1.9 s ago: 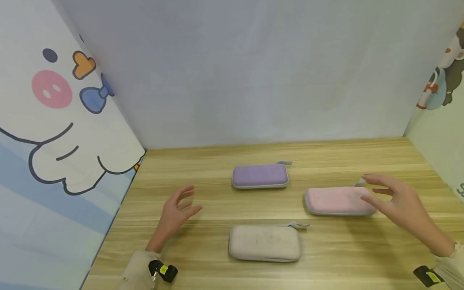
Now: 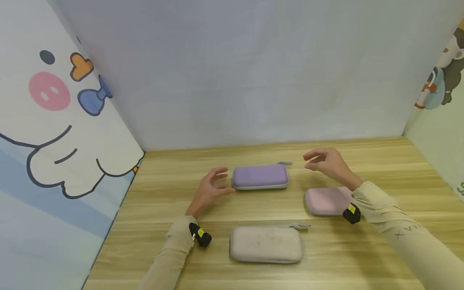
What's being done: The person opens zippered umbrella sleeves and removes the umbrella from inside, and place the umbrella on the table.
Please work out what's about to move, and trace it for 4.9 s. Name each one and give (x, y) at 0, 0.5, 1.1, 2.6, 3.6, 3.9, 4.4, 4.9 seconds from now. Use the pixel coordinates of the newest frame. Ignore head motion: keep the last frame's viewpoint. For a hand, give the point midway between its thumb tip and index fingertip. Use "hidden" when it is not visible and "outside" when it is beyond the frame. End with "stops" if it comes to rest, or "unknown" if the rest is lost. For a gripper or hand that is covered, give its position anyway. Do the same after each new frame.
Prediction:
left hand: (228, 177) (232, 175) (237, 177) (238, 176) stops
right hand: (297, 161) (288, 161) (280, 164) (277, 165) (283, 163) (285, 165) (287, 166) (287, 168)

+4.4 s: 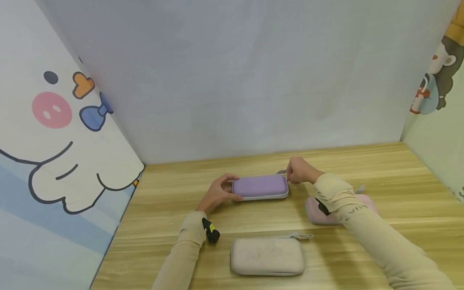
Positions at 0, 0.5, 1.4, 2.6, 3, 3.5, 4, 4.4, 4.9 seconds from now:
right hand: (286, 177) (286, 179) (287, 177) (289, 181) (289, 183) (287, 186) (285, 187) (282, 187) (278, 188)

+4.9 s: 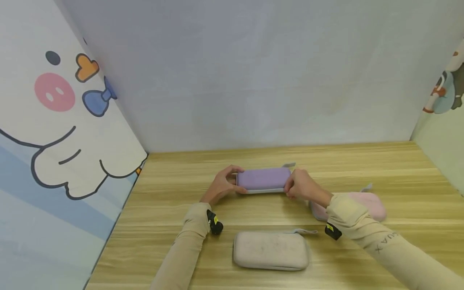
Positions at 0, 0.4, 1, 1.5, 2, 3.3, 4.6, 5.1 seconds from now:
right hand: (283, 190) (279, 190) (274, 189) (270, 191) (267, 191) (258, 191) (254, 192) (253, 192)

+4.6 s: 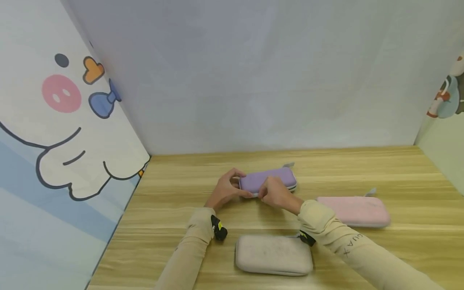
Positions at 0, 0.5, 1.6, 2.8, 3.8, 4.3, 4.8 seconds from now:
left hand: (246, 183) (246, 183) (247, 183) (255, 178) (259, 174) stops

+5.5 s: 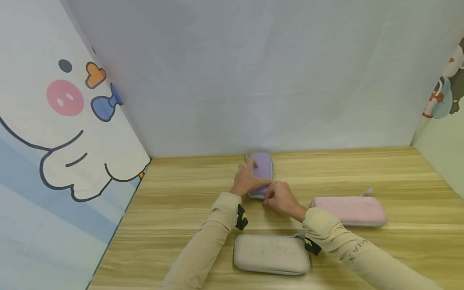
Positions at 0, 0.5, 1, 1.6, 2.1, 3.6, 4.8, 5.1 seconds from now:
left hand: (259, 172) (260, 171) (259, 172) (258, 178) (258, 177) (261, 179) (254, 178) (244, 177)

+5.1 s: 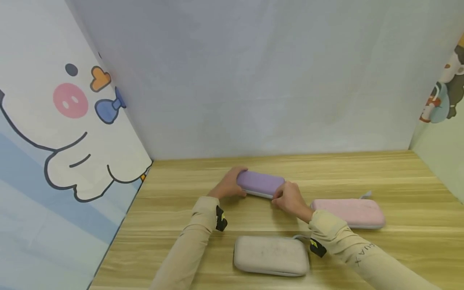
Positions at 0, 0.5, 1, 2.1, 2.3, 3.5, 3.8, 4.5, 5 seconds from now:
right hand: (269, 198) (270, 197) (269, 195) (268, 193) (266, 193) (255, 195) (253, 194) (248, 193) (247, 190)

